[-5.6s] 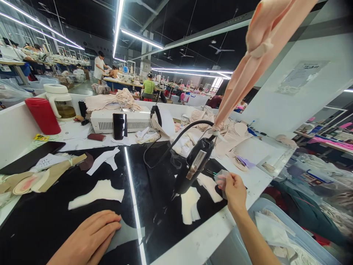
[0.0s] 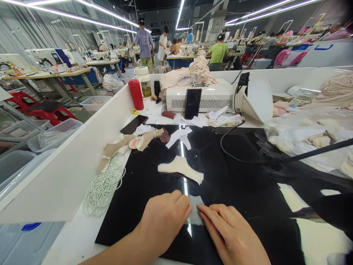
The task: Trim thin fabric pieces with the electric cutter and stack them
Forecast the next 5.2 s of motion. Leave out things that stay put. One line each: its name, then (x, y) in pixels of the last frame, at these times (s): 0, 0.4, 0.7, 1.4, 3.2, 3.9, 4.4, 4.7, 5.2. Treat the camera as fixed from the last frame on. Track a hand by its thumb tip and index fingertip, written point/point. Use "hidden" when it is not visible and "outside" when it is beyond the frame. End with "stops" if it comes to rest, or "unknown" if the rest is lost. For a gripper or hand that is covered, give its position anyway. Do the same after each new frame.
black electric cutter: (335, 211) (335, 211) (335, 211) (335, 211) (317, 190) (304, 188) (301, 185) (298, 184) (292, 182)
thin translucent fabric piece: (195, 210) (195, 210) (197, 203) (198, 203) (211, 225) stops
left hand: (188, 203)/(184, 212) (186, 203)/(185, 210) (197, 220)/(202, 221) (202, 221)/(202, 214) (211, 237)/(205, 220) stops
right hand: (204, 218)/(197, 207) (205, 216)/(198, 208) (208, 217)/(199, 207) (206, 218)/(197, 206) (340, 206)/(279, 153) (268, 197)/(252, 173) (268, 200)/(253, 169) (260, 195)/(248, 170) (257, 196)/(243, 168)

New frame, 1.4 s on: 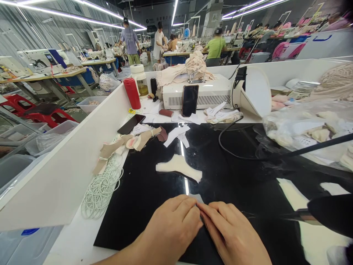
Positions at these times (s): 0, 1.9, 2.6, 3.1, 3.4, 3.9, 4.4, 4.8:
black electric cutter: (334, 213) (315, 185) (302, 183) (300, 180) (296, 179) (290, 178) (290, 179) (310, 177)
thin translucent fabric piece: (197, 201) (211, 223) stops
left hand: (202, 220)/(202, 213) (211, 236)/(205, 219) (211, 236)/(206, 217) stops
right hand: (205, 216)/(196, 204) (342, 204)/(278, 149) (266, 197)/(250, 171) (266, 199)/(251, 166) (257, 194)/(246, 168) (254, 195)/(241, 166) (255, 198)/(241, 165) (269, 200)/(265, 155)

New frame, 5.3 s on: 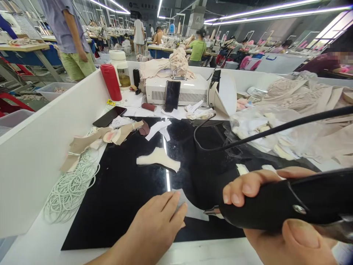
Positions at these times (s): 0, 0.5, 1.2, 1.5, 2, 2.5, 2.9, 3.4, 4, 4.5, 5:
black electric cutter: (301, 204) (306, 210) (341, 210) outside outside outside outside outside outside outside outside
thin translucent fabric piece: (186, 205) (188, 205) (191, 206) (193, 209) (202, 216) stops
left hand: (184, 219)/(186, 204) (184, 218)/(186, 206) (200, 227)/(198, 211) (199, 228)/(201, 217) (202, 221)/(203, 208) (199, 218)/(202, 217) (193, 218)/(200, 216) (194, 219)/(201, 216) (204, 226)/(208, 226) (204, 228)/(210, 226) (205, 227)/(207, 228)
right hand: (301, 220)/(284, 177) (288, 216)/(284, 180) (286, 219)/(290, 183) (287, 217)/(290, 184) (285, 219)/(287, 187) (282, 218)/(286, 186) (290, 219)/(288, 186) (287, 221)/(290, 188) (289, 215)/(293, 186) (289, 218)/(294, 188) (307, 237)/(301, 198)

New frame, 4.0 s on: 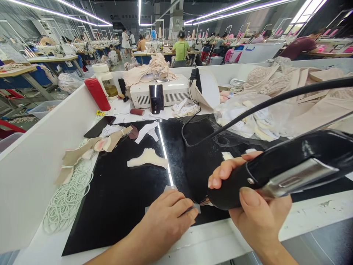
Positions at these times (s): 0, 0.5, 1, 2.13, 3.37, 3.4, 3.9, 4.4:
black electric cutter: (281, 169) (281, 172) (296, 186) (201, 188) hidden hidden hidden (190, 186)
thin translucent fabric piece: (190, 205) (190, 205) (191, 206) (169, 202) (169, 203) (169, 203) (168, 203) (166, 201)
left hand: (194, 215)/(198, 213) (194, 216)/(200, 213) (194, 215)/(197, 215) (150, 220)/(153, 213) (146, 230)/(151, 216) stops
right hand: (238, 185)/(245, 162) (238, 188)/(244, 163) (248, 199)/(249, 170) (181, 209)/(195, 167) unknown

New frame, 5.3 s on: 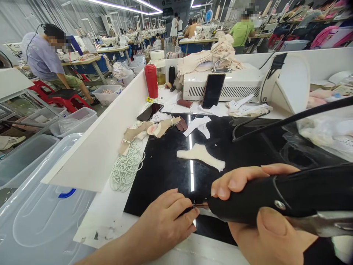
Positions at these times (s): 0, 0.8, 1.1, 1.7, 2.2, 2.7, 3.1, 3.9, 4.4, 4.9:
black electric cutter: (292, 197) (315, 210) outside outside outside (349, 197) (349, 215) outside outside outside
thin translucent fabric piece: (205, 208) (206, 208) (220, 212) (221, 213) (220, 212) (219, 213) (216, 213) (217, 205) (202, 186) (202, 189)
left hand: (198, 225)/(200, 212) (189, 213)/(197, 208) (195, 213)/(203, 212) (208, 230)/(225, 201) (211, 237)/(225, 200) (210, 240)/(225, 200) (209, 241)/(226, 201) (203, 226)/(210, 206) (188, 171)/(196, 174) (207, 228)/(215, 188)
right hand: (258, 202)/(262, 175) (277, 221)/(267, 188) unknown

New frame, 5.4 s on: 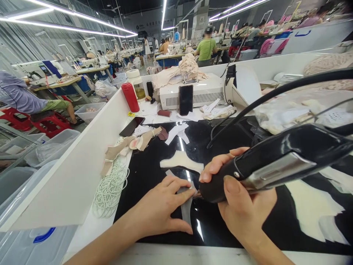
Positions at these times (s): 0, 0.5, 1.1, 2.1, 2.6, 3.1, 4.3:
black electric cutter: (273, 162) (263, 174) (260, 197) (289, 188) (265, 196) (269, 198) (265, 199)
thin translucent fabric piece: (186, 197) (187, 199) (187, 200) (199, 206) (198, 203) stops
left hand: (195, 240)/(200, 195) (194, 234)/(199, 198) (193, 233)/(202, 200) (196, 222)/(195, 223) (195, 224)/(198, 221) (194, 220)/(198, 220) (190, 233)/(203, 215)
right hand: (221, 174)/(233, 155) (220, 184)/(227, 163) (228, 208)/(230, 179) (278, 193)/(283, 163) (241, 211)/(237, 180) (243, 207)/(243, 178) (244, 214)/(243, 177)

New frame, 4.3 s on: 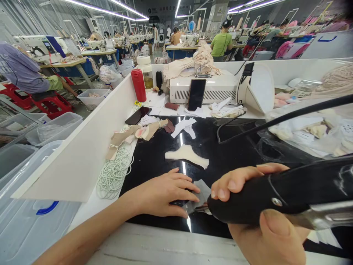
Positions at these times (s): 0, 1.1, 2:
black electric cutter: (291, 194) (276, 200) outside
left hand: (190, 221)/(203, 206) (190, 219)/(201, 208) (197, 214)/(209, 204)
right hand: (268, 206)/(263, 172) (244, 208)/(248, 177) (290, 195)/(298, 169)

